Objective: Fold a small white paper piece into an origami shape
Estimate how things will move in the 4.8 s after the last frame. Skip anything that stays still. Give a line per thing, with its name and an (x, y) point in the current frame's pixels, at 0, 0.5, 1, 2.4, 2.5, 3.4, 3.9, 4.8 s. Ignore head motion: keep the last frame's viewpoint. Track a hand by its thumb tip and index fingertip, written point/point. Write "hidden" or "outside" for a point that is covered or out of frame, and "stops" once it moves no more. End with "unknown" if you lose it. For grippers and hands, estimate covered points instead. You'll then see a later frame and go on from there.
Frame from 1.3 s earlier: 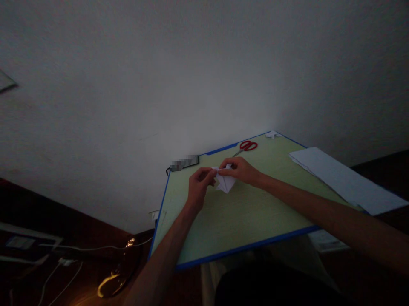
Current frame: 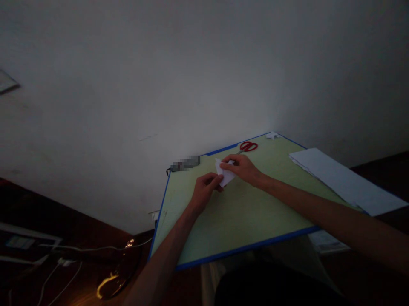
folded white origami paper: (224, 173) (224, 173) (223, 170) (224, 177) (225, 177) (220, 178) (219, 179) (216, 172)
left hand: (223, 176)/(222, 183) (225, 176)/(223, 183) (223, 177)/(219, 183) (218, 173)/(216, 177) (218, 173)/(217, 178) (217, 174)/(214, 179) (218, 173)/(217, 176) (213, 169)/(208, 163)
right hand: (220, 166)/(221, 166) (220, 164)/(222, 165) (221, 162)/(223, 163) (217, 174)/(219, 172) (218, 173)/(219, 172) (223, 172)/(222, 173) (222, 173)/(222, 173) (221, 171)/(214, 157)

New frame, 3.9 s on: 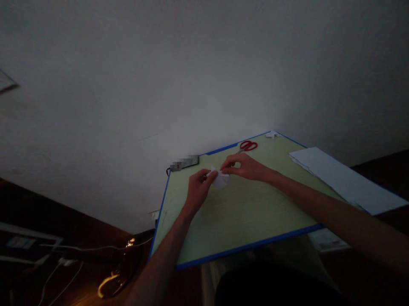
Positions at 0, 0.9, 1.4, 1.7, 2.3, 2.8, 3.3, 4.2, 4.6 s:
folded white origami paper: (219, 178) (216, 171) (218, 175) (218, 178) (220, 179) (219, 179) (218, 177) (215, 170) (213, 169)
left hand: (217, 173)/(217, 176) (213, 169)/(208, 163) (218, 173)/(214, 170) (218, 173)/(215, 170) (220, 174)/(217, 174) (220, 175)/(217, 174) (221, 174)/(218, 173) (213, 175)/(215, 171) (212, 177)/(214, 171)
right hand: (222, 172)/(221, 173) (220, 171)/(214, 157) (219, 173)/(214, 162) (220, 174)/(214, 166) (218, 173)/(218, 169) (220, 174)/(219, 171) (223, 174)/(219, 173) (217, 171)/(213, 167) (217, 171)/(212, 168)

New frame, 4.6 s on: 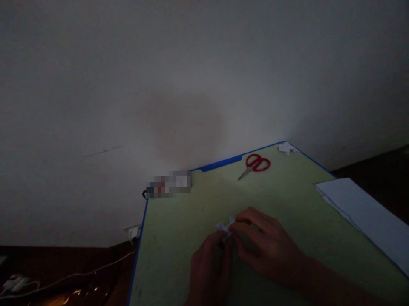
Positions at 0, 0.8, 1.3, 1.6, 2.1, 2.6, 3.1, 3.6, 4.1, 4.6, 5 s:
folded white origami paper: (228, 231) (230, 231) (229, 235) (235, 241) (236, 239) (237, 247) (243, 249) (255, 264) (250, 262) (247, 259) (244, 262)
left hand: (225, 243)/(229, 235) (225, 241)/(224, 240) (226, 243)/(227, 241) (227, 242)/(224, 243) (225, 240)/(224, 231) (229, 242)/(227, 245) (237, 249)/(233, 244) (256, 276)/(242, 257) (252, 267)/(237, 257) (241, 261)/(233, 249) (234, 259)/(227, 256)
right hand: (236, 238)/(227, 234) (233, 235)/(228, 231) (232, 229)/(230, 233) (232, 228)/(230, 233) (233, 225)/(230, 228) (235, 241)/(226, 233) (237, 236)/(232, 232) (245, 244)/(237, 233) (244, 250)/(238, 238) (245, 249)/(237, 234) (240, 249)/(231, 239)

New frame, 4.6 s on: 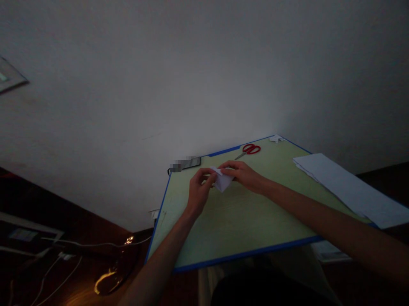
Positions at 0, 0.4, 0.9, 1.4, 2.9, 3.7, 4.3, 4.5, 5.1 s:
folded white origami paper: (222, 179) (221, 181) (221, 181) (219, 181) (218, 184) (218, 186) (216, 185) (216, 185) (220, 183)
right hand: (220, 172)/(219, 170) (218, 172)/(216, 172) (218, 176)/(213, 170) (217, 177)/(213, 172) (217, 182)/(212, 176) (217, 178)/(216, 176) (219, 180)/(217, 179) (219, 179)/(216, 178) (219, 175)/(217, 173)

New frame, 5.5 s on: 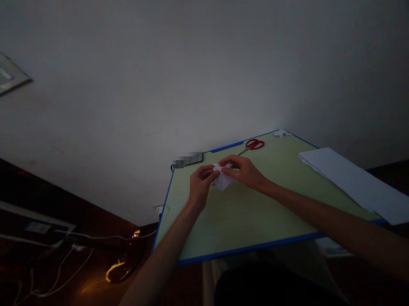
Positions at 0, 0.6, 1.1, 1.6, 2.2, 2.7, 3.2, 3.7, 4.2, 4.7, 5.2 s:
folded white origami paper: (222, 177) (222, 177) (213, 171) (220, 167) (222, 172) (220, 171) (225, 179) (219, 175) (221, 172) (221, 169) (217, 163)
left hand: (220, 172)/(215, 167) (219, 171)/(215, 169) (209, 165)/(207, 169) (218, 169)/(211, 165) (222, 171)/(223, 172) (221, 170)/(220, 172) (226, 173)/(222, 175) (216, 167)/(217, 170) (218, 169)/(212, 163) (218, 169)/(214, 166) (214, 167)/(211, 166)
right hand: (222, 170)/(219, 165) (220, 170)/(218, 163) (222, 176)/(213, 171) (224, 165)/(223, 149) (223, 166)/(223, 163) (222, 168)/(217, 164) (223, 166)/(225, 170) (222, 174)/(213, 168) (225, 166)/(221, 161) (229, 160)/(223, 155) (217, 173)/(223, 166)

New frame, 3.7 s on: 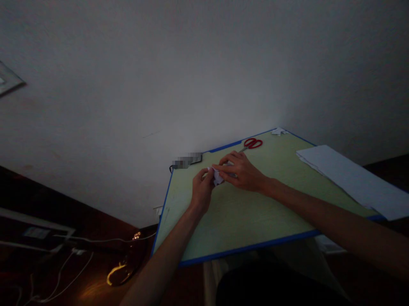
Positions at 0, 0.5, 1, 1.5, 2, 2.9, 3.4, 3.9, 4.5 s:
folded white origami paper: (218, 175) (220, 172) (220, 170) (216, 163) (216, 163) (218, 161) (217, 165) (217, 165) (213, 161)
left hand: (215, 167)/(216, 170) (217, 169)/(211, 164) (217, 169)/(213, 166) (213, 168)/(209, 166) (216, 170)/(211, 166) (214, 167)/(210, 164) (216, 169)/(207, 157) (218, 170)/(211, 160) (214, 168)/(202, 163)
right hand: (221, 174)/(212, 168) (224, 166)/(219, 161) (228, 160)/(222, 155) (216, 174)/(222, 166) (218, 170)/(223, 166) (222, 163)/(223, 161) (221, 166)/(221, 161) (223, 162)/(225, 160) (219, 168)/(221, 165)

